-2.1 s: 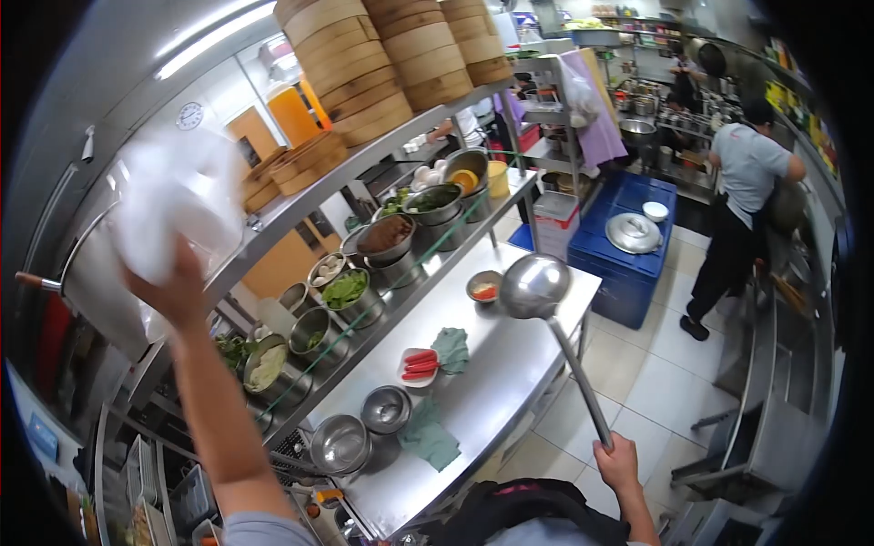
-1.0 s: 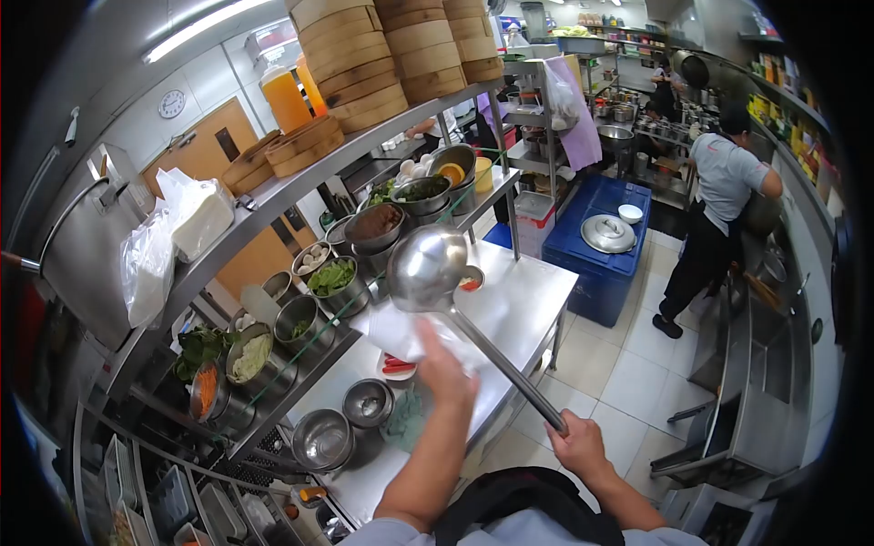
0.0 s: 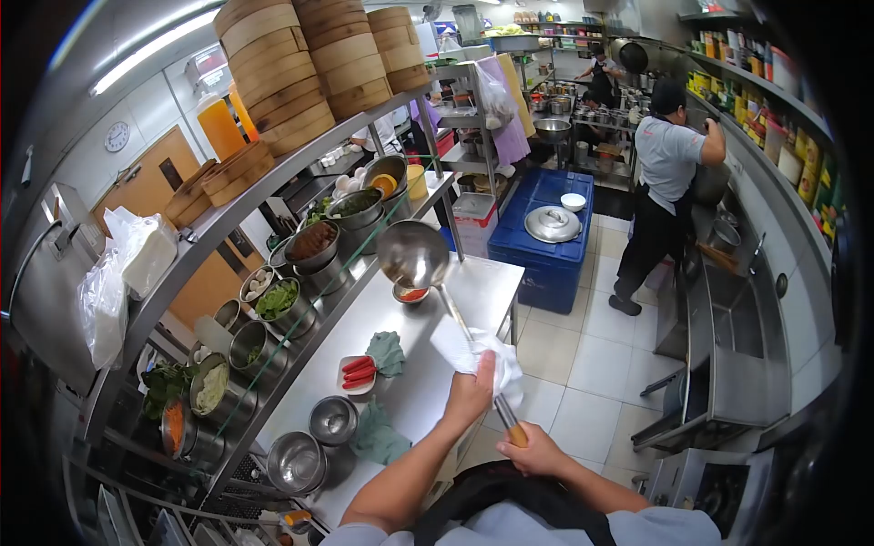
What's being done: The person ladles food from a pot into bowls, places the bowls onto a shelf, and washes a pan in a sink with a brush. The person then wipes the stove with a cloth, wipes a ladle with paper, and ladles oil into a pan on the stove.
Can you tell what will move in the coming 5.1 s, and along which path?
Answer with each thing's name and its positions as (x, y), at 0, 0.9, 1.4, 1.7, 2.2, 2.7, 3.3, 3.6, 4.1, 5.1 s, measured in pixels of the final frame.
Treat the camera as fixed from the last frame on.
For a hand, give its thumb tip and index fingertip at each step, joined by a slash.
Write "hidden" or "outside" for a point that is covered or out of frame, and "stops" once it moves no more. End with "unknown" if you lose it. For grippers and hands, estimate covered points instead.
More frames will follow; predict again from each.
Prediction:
steel ladle with wooden grip: (457, 317) (470, 357) (512, 321) (470, 332) (491, 294) (510, 308) (471, 339) (475, 337) (500, 296) (509, 356)
white paper towel: (478, 355) (442, 272) (408, 295) (412, 256) (520, 365) (541, 397) (437, 257) (414, 193) (401, 263) (444, 275)
left hand: (484, 352)/(488, 355) (437, 288)/(459, 274) (410, 312)/(399, 291) (414, 265)/(408, 245) (521, 371)/(514, 346) (536, 409)/(535, 379) (434, 277)/(441, 248) (397, 204)/(397, 191) (406, 263)/(391, 253) (445, 307)/(447, 287)
right hand: (499, 447)/(510, 443) (543, 481)/(554, 471) (551, 459)/(563, 452) (533, 462)/(548, 453) (534, 448)/(545, 439) (538, 437)/(541, 428) (527, 473)/(537, 461) (526, 475)/(539, 464) (535, 441)/(546, 434) (567, 412)/(577, 417)

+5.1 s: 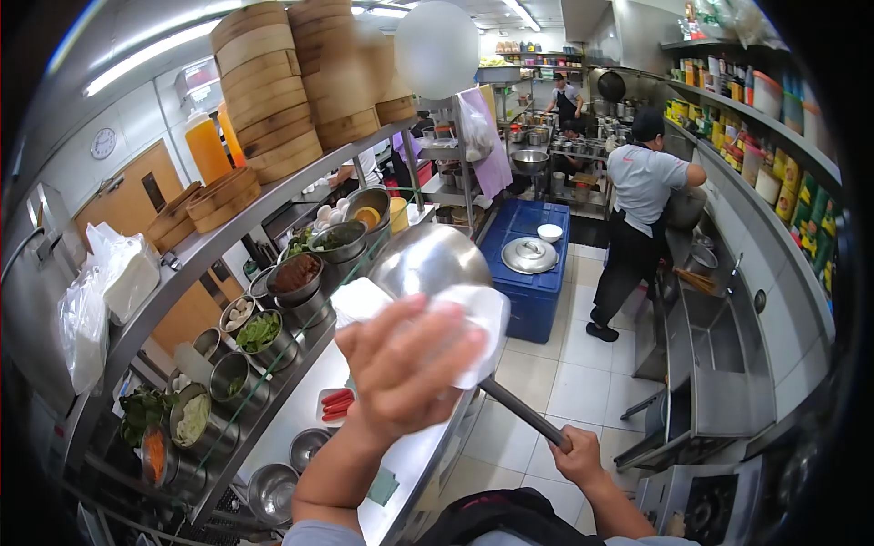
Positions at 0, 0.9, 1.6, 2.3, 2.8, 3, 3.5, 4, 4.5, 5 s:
steel ladle with wooden grip: (494, 390) (451, 354) (525, 310) (495, 374) (497, 393) (510, 387) (494, 379) (505, 387) (482, 413) (488, 405)
white paper towel: (444, 321) (491, 355) (555, 416) (511, 324) (491, 271) (510, 298) (467, 342) (499, 345) (450, 333) (443, 289)
left hand: (444, 351)/(447, 333) (452, 353)/(474, 333) (561, 434)/(564, 420) (494, 345)/(495, 319) (480, 269)/(483, 262) (506, 301)/(513, 288) (445, 322)/(451, 315) (494, 346)/(490, 348) (451, 348)/(460, 325) (430, 305)/(445, 291)
right hand: (554, 442)/(564, 446) (554, 458)/(559, 450) (544, 450)/(557, 420) (565, 463)/(571, 455) (589, 466)/(587, 456) (601, 457)/(600, 448) (554, 464)/(557, 453) (528, 475)/(539, 472) (531, 510)/(542, 506) (537, 520)/(547, 511)

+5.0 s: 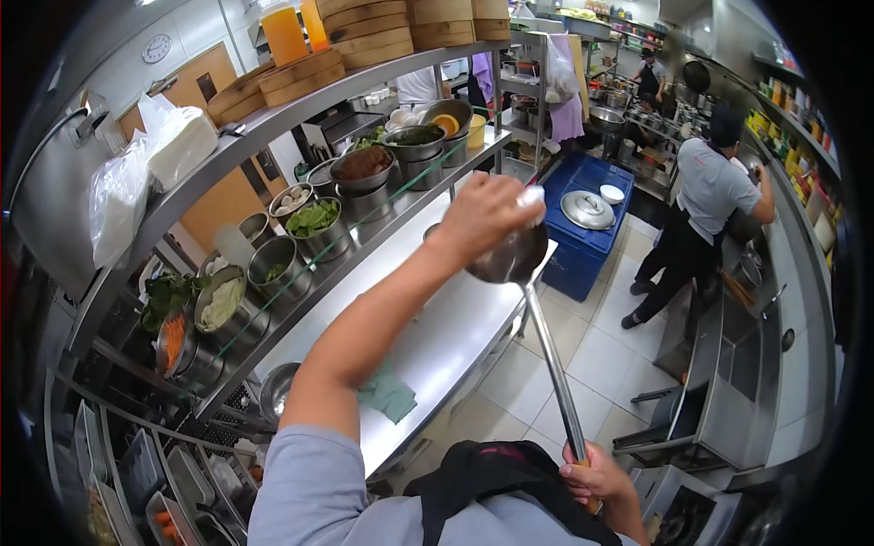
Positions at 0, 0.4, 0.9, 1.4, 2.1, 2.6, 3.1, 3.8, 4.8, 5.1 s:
steel ladle with wooden grip: (544, 334) (573, 314) (570, 310) (567, 295) (535, 298) (532, 294) (562, 279) (555, 366) (538, 337) (579, 417)
white paper towel: (530, 201) (505, 273) (550, 272) (548, 214) (543, 206) (559, 203) (463, 160) hidden hidden hidden
left hand: (513, 214)/(532, 203) (490, 251)/(482, 237) (543, 279)/(553, 265) (520, 237)/(548, 207) (547, 224)/(544, 194) (541, 227)/(555, 204) (454, 182)/(476, 145) (439, 305)/(443, 313) (429, 454)/(444, 442) (526, 494)/(534, 483)
right hand: (560, 471)/(571, 464) (572, 436)/(586, 430) (578, 442)/(588, 435) (579, 436)/(589, 428) (564, 445)/(574, 439) (577, 421)/(586, 416) (596, 407)/(603, 403) (588, 421)/(593, 423) (504, 441)/(504, 439) (490, 506)/(486, 499)

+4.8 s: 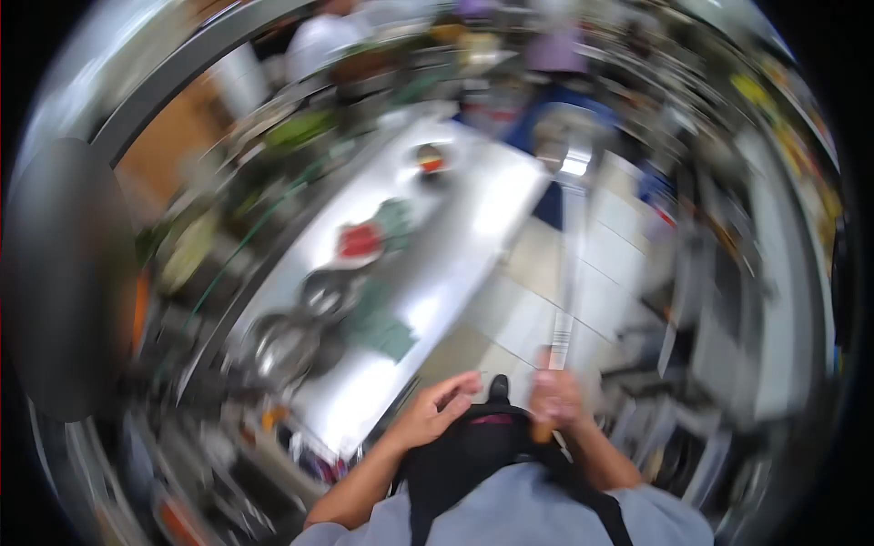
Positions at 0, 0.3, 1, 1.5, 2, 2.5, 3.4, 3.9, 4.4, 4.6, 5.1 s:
steel ladle with wooden grip: (569, 259) (623, 346) outside outside outside outside outside outside outside outside outside
left hand: (461, 401)/(471, 385) (571, 435)/(576, 421) outside outside outside outside outside/(641, 539) outside (620, 538)/(628, 534) outside outside
right hand: (540, 377)/(539, 375) (537, 453)/(528, 446) outside outside outside outside outside outside outside outside outside

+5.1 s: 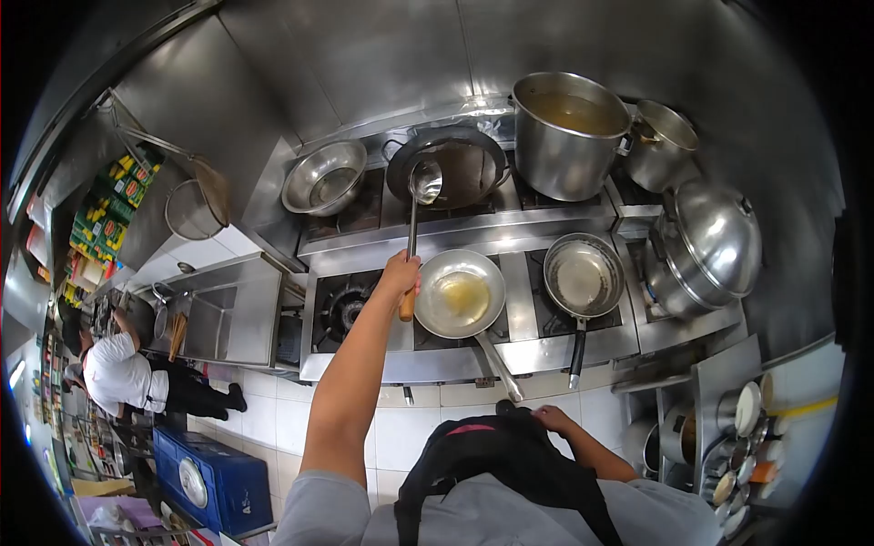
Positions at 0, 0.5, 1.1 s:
steel ladle with wooden grip: (412, 232) (413, 226) (416, 328)
left hand: (418, 257)/(419, 262) (409, 248)/(414, 256) (404, 359)/(408, 363)
right hand: (530, 412)/(533, 417) (560, 439)/(560, 445) (552, 421)/(552, 424)

